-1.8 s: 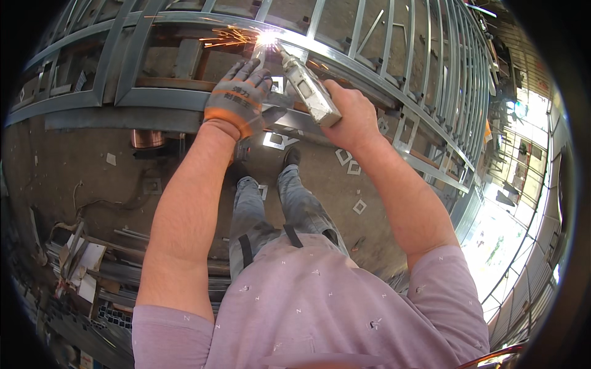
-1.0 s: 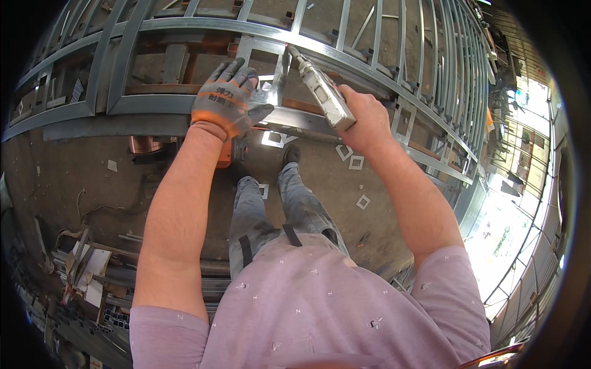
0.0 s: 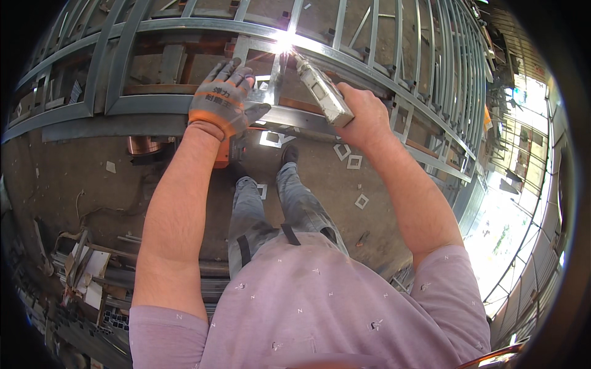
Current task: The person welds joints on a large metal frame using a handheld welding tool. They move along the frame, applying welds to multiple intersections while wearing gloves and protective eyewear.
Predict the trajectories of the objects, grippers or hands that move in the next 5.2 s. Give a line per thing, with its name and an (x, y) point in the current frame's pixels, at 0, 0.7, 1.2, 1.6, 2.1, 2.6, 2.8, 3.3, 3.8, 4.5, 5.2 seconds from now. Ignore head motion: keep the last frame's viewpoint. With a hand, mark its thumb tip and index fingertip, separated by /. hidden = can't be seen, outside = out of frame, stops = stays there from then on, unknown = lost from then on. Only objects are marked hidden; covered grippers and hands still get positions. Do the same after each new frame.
silver handheld welding gun: (322, 93) (327, 95) (332, 94) (359, 101) (309, 88) (297, 87) (296, 88) (296, 87) (298, 87) (303, 88) (307, 90)
left hand: (261, 105)/(247, 76) (261, 105)/(247, 77) (261, 107)/(248, 79) (186, 79)/(182, 65) (180, 83)/(178, 62) stops
right hand: (337, 116)/(335, 93) (342, 118)/(341, 97) (345, 117)/(346, 100) (360, 128)/(358, 110) (321, 113)/(306, 100) (318, 112)/(296, 104) (319, 113)/(295, 103) (320, 112)/(298, 104) (321, 112)/(299, 105) (325, 112)/(305, 106) (329, 114)/(306, 106)

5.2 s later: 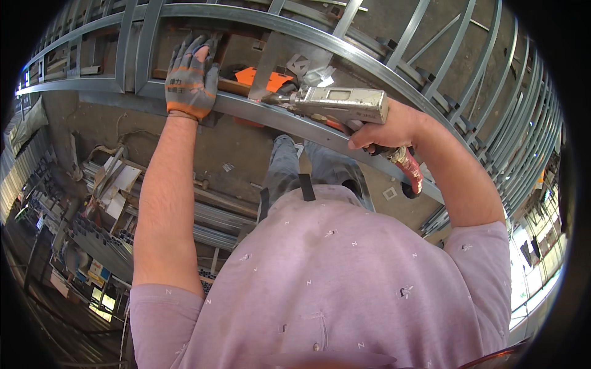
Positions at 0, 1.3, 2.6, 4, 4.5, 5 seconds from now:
silver handheld welding gun: (342, 105) (374, 122) (373, 121) (425, 133) (511, 249) (508, 69)
left hand: (210, 64)/(211, 43) (208, 64)/(207, 44) (208, 65)/(206, 44) (211, 58)/(208, 39) (221, 48)/(215, 32) (209, 66)/(206, 47)
right hand: (354, 142)/(337, 121) (385, 160)/(371, 137) (384, 158)/(371, 135) (417, 173)/(411, 145) (471, 267)/(489, 239) (497, 127)/(490, 102)

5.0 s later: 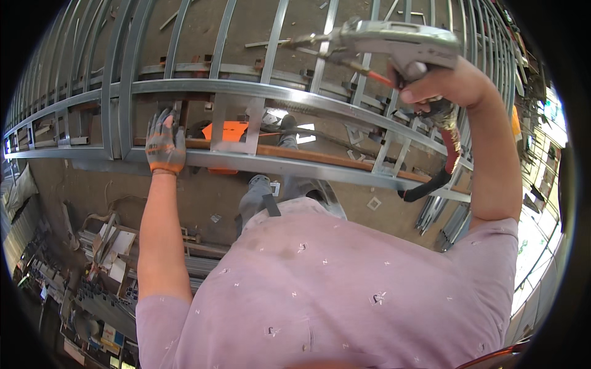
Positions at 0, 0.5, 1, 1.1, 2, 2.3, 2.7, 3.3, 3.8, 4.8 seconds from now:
silver handheld welding gun: (399, 46) (340, 58) (335, 61) (333, 60) (334, 63) (336, 63) (339, 64) (341, 37) (281, 45) (279, 51)
left hand: (178, 128)/(172, 113) (173, 138)/(172, 119) (172, 143)/(169, 122) (172, 144)/(169, 123) (172, 145)/(170, 122) (172, 144)/(169, 123) (173, 143)/(169, 122) stops
right hand: (405, 100)/(395, 83) (359, 91)/(349, 85) (355, 90)/(340, 86) (354, 90)/(339, 86) (355, 93)/(337, 88) (357, 93)/(340, 89) (359, 93)/(347, 89) (358, 71)/(344, 65) (298, 73)/(286, 71) (298, 79)/(289, 77)

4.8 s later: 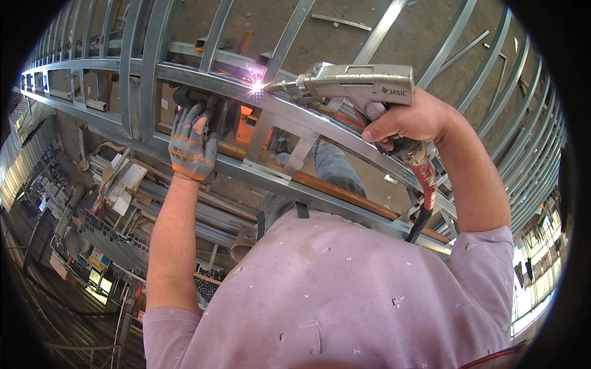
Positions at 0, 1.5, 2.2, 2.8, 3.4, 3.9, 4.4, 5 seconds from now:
silver handheld welding gun: (358, 85) (368, 91) (324, 34) (288, 48) (289, 47) (292, 49) (296, 49) (305, 46)
left hand: (206, 133)/(208, 112) (208, 132)/(208, 111) (213, 134)/(210, 112) (219, 135)/(213, 115) stops
right hand: (367, 138)/(356, 122) (380, 141)/(369, 124) (331, 101)/(327, 83) (300, 102)/(296, 90) (299, 100)/(298, 91) (304, 102)/(299, 91) (310, 102)/(308, 94) (318, 101)/(316, 91)

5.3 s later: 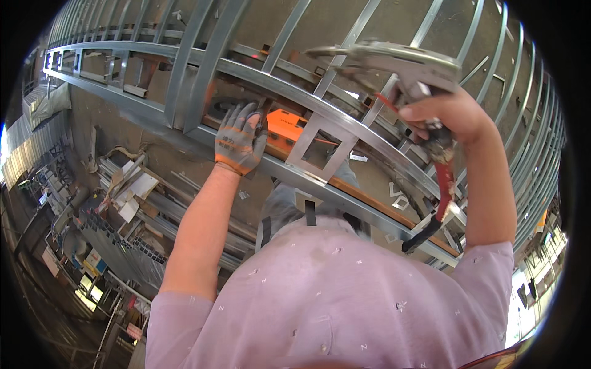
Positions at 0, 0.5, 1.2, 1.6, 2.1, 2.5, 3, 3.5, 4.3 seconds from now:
silver handheld welding gun: (404, 66) (416, 320) (337, 274) (317, 281) (249, 286) (257, 270) (232, 269) (171, 241) (180, 240)
left hand: (261, 131)/(259, 112) (277, 145)/(273, 128) (206, 203)/(202, 192) (204, 199)/(204, 180) (180, 173)/(184, 151) (187, 146)/(197, 119) (193, 135)/(206, 111) (215, 107)/(242, 96) (220, 102)/(253, 82)
right hand: (404, 115)/(397, 101) (390, 310)/(406, 300) (317, 272)/(322, 267) (299, 273)/(304, 270) (231, 275)/(238, 272) (240, 260)/(245, 255) (219, 255)/(227, 254) (159, 223)/(170, 223) (167, 226)/(176, 226)

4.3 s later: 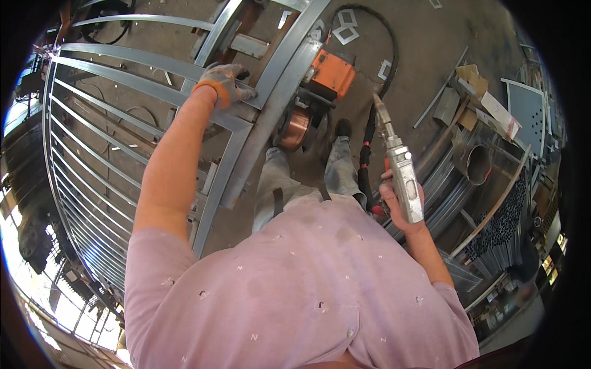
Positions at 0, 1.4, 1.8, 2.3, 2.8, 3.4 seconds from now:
silver handheld welding gun: (403, 175) (342, 176) (329, 168) (313, 160) (311, 156) (310, 151)
left hand: (252, 94)/(241, 67) (262, 74)/(252, 51) (269, 131)/(262, 102) (317, 213)/(329, 201) (316, 209)/(330, 203) (323, 225)/(329, 222)
right hand: (379, 187)/(383, 176) (319, 185)/(327, 170) (306, 181)/(316, 171) (284, 180)/(294, 161) (287, 182)/(293, 165) (287, 177)/(291, 161)

